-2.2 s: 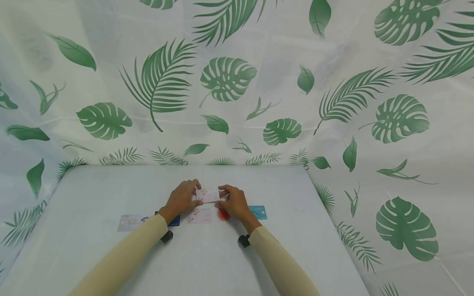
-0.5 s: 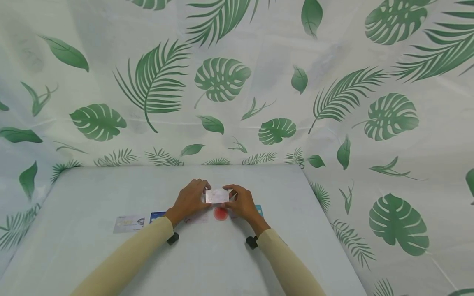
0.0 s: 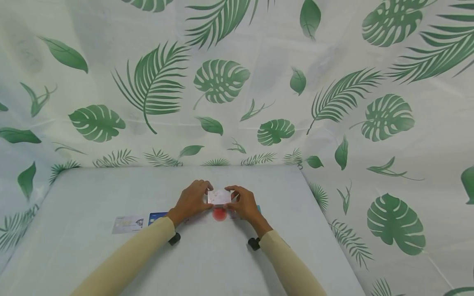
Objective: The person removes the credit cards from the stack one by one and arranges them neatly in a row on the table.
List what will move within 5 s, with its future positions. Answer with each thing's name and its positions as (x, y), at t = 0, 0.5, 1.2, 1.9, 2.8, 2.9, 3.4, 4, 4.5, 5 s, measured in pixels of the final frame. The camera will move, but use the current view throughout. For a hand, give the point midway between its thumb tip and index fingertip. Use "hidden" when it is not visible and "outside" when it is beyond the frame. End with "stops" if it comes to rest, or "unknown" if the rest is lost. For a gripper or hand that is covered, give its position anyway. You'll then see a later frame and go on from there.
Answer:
pale pink floral card: (219, 197) (223, 198) (228, 199) (233, 199) (237, 201) (237, 201) (240, 202) (243, 202) (245, 202) (248, 203)
left hand: (222, 197) (225, 198) (231, 199) (236, 200) (241, 201) (241, 201) (243, 201) (246, 202) (248, 203) (251, 203)
right hand: (233, 197) (237, 197) (242, 198) (247, 200) (251, 201) (251, 201) (253, 201) (256, 203) (258, 203) (261, 203)

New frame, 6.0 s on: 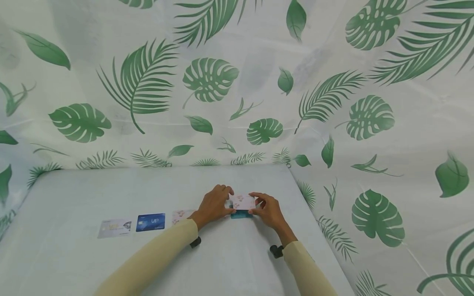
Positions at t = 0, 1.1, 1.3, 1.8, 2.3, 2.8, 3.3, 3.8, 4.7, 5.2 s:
pale pink floral card: (244, 202) (249, 202) (250, 201) (253, 201) (256, 203) (259, 204) (262, 205) (264, 206) stops
left hand: (243, 202) (248, 201) (248, 200) (251, 201) (255, 203) (257, 204) (260, 205) (262, 206) stops
right hand: (257, 202) (263, 200) (264, 200) (267, 200) (270, 202) (272, 203) (275, 204) (278, 205) stops

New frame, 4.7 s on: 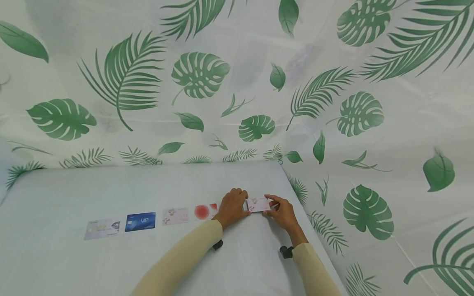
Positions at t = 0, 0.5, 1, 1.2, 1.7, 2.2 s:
left hand: (257, 205) (257, 206) (255, 206) (255, 206) (255, 204) (249, 190)
right hand: (272, 203) (272, 204) (272, 205) (271, 204) (273, 202) (264, 188)

